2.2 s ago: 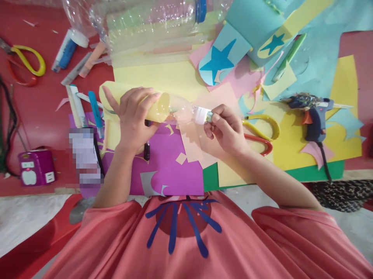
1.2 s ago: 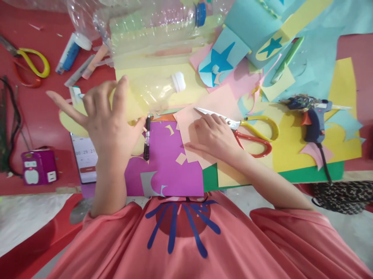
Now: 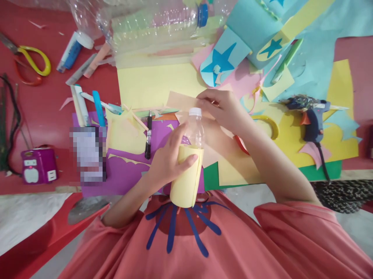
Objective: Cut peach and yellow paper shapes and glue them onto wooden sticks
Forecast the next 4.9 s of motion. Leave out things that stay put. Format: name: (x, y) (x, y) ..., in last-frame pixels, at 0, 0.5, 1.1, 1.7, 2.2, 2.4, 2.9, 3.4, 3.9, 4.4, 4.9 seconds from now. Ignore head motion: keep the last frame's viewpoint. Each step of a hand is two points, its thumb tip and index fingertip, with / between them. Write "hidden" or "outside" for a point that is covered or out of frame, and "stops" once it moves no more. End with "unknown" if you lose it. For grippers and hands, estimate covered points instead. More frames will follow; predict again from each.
small clear bottle wrapped in yellow paper: (189, 161) (189, 155) (205, 165) (196, 156) (198, 155) (195, 151) (217, 127) (216, 116) (213, 115) (209, 120) (204, 121)
small peach paper piece: (185, 102) (175, 103) (179, 115) (179, 101) (180, 102) (175, 97) (177, 91) (182, 100) (177, 108) (170, 116) (170, 118)
scissors with yellow and orange handles and shiny blades: (240, 139) (240, 139) (240, 139) (233, 122) (218, 89) (211, 85) stops
left hand: (189, 153)/(181, 120) (187, 150)/(173, 116) (180, 116)/(176, 112) (166, 110)/(160, 108) (167, 111)/(161, 110) (161, 107)/(155, 107) (168, 108)/(165, 99) (167, 113)/(180, 101) (174, 123)/(173, 104) (174, 126)/(173, 109) (173, 126)/(172, 112)
right hand: (190, 100)/(187, 106) (182, 110)/(178, 104) (178, 126)/(170, 120) (215, 123)/(215, 117) (202, 90)/(195, 90) (191, 91)/(188, 81) (209, 140)/(202, 109) (199, 129)/(193, 105) (198, 126)/(193, 105) (195, 130)/(191, 109) (181, 133)/(185, 109)

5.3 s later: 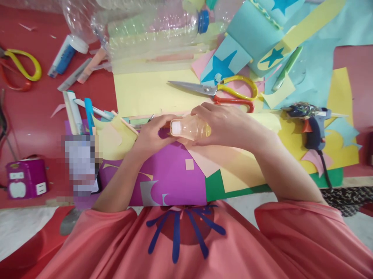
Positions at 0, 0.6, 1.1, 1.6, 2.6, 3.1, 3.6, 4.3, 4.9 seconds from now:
small clear bottle wrapped in yellow paper: (205, 129) (205, 129) (205, 130) (203, 130) (207, 125) (206, 131) (208, 134) (217, 129) (216, 129)
small peach paper piece: (171, 127) (172, 130) (171, 129) (171, 130) (173, 125) (174, 130) (174, 134) (176, 130) (175, 131)
left hand: (173, 133)/(173, 119) (171, 135)/(174, 121) (173, 134)/(173, 120) (173, 134)/(173, 123) (169, 127)/(174, 118) (165, 123)/(167, 123) (164, 127)/(167, 129) (164, 126)/(169, 125) (165, 127)/(166, 128)
right hand: (181, 140)/(188, 120) (180, 142)/(189, 120) (181, 146)/(186, 120) (177, 144)/(185, 116) (179, 136)/(189, 119) (186, 138)/(187, 122) (187, 141)/(187, 125) (190, 138)/(191, 119) (190, 137)/(191, 120)

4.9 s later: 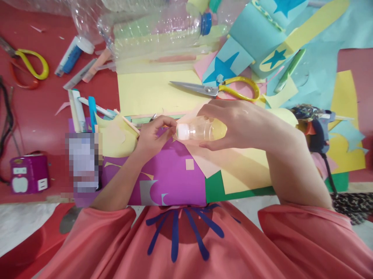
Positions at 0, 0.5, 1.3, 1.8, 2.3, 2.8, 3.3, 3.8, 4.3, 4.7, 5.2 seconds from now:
left hand: (166, 126)/(167, 127) (176, 138)/(170, 133) (171, 132)/(170, 136) (175, 135)/(170, 134) (177, 132)/(167, 137) (178, 133)/(170, 131) (177, 132)/(165, 135) (173, 129)/(165, 138) (175, 131)/(165, 136) stops

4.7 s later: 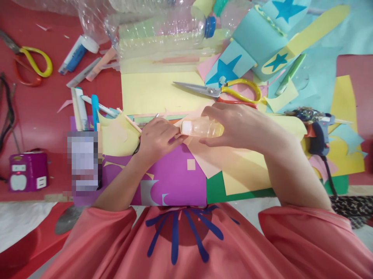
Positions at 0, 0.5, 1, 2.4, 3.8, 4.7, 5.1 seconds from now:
small clear bottle wrapped in yellow paper: (215, 128) (216, 127) (217, 126) (213, 128) (207, 135) (211, 131) (209, 134)
left hand: (177, 133)/(167, 136) (175, 131)/(169, 135) (175, 129)/(170, 134) (180, 121)/(167, 130) (172, 128)/(163, 132) (182, 127)/(166, 131) (181, 130)/(163, 126)
right hand: (194, 133)/(199, 120) (195, 132)/(199, 120) (195, 132)/(198, 119) (193, 131)/(195, 116) (189, 134)/(190, 123) (192, 131)/(194, 118) (191, 132)/(192, 122)

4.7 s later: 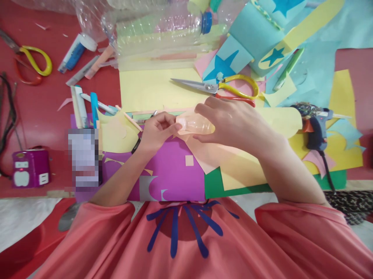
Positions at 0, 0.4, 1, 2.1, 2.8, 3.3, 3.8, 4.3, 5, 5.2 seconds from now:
small clear bottle wrapped in yellow paper: (207, 126) (206, 129) (205, 130) (208, 127) (224, 91) (227, 69) stops
small peach paper piece: (178, 126) (177, 127) (177, 128) (178, 127) (175, 123) (186, 149) (190, 135) (189, 129) stops
black ballpoint pen: (138, 142) (138, 142) (138, 142) (138, 142) (138, 142) (138, 142) (180, 128) (241, 109) (232, 120) (231, 121)
left hand: (179, 123)/(164, 127) (178, 126)/(161, 122) (175, 122)/(169, 120) (175, 122)/(173, 116) (169, 119)/(163, 110) (178, 137)/(188, 133) (184, 143)/(186, 125) (182, 141)/(182, 117) stops
right hand: (190, 127)/(192, 115) (189, 128)/(190, 118) (187, 129)/(189, 118) (185, 129)/(189, 115) (198, 103)/(201, 77) (158, 96)/(154, 102) unknown

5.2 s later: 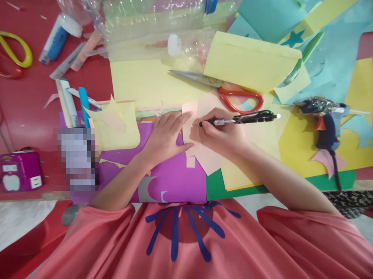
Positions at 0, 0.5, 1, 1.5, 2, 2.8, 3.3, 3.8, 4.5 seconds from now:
black ballpoint pen: (239, 120) (238, 121) (231, 126) (226, 128) (223, 131) (222, 129) (227, 127) (235, 125) (241, 116)
left hand: (183, 141)/(184, 114) (183, 141)/(182, 113) (183, 141)/(181, 112) (184, 142)/(181, 112) (183, 140)/(182, 112) (184, 140)/(181, 112) (182, 139)/(182, 112) (81, 134)/(72, 98) (180, 138)/(178, 108)
right hand: (195, 121)/(194, 126) (194, 123)/(194, 129) (188, 126)/(187, 124) (187, 127)/(187, 127) (184, 130)/(185, 130) (183, 133)/(182, 132) (185, 130)/(185, 130) (191, 123)/(190, 122) (194, 115)/(198, 117)

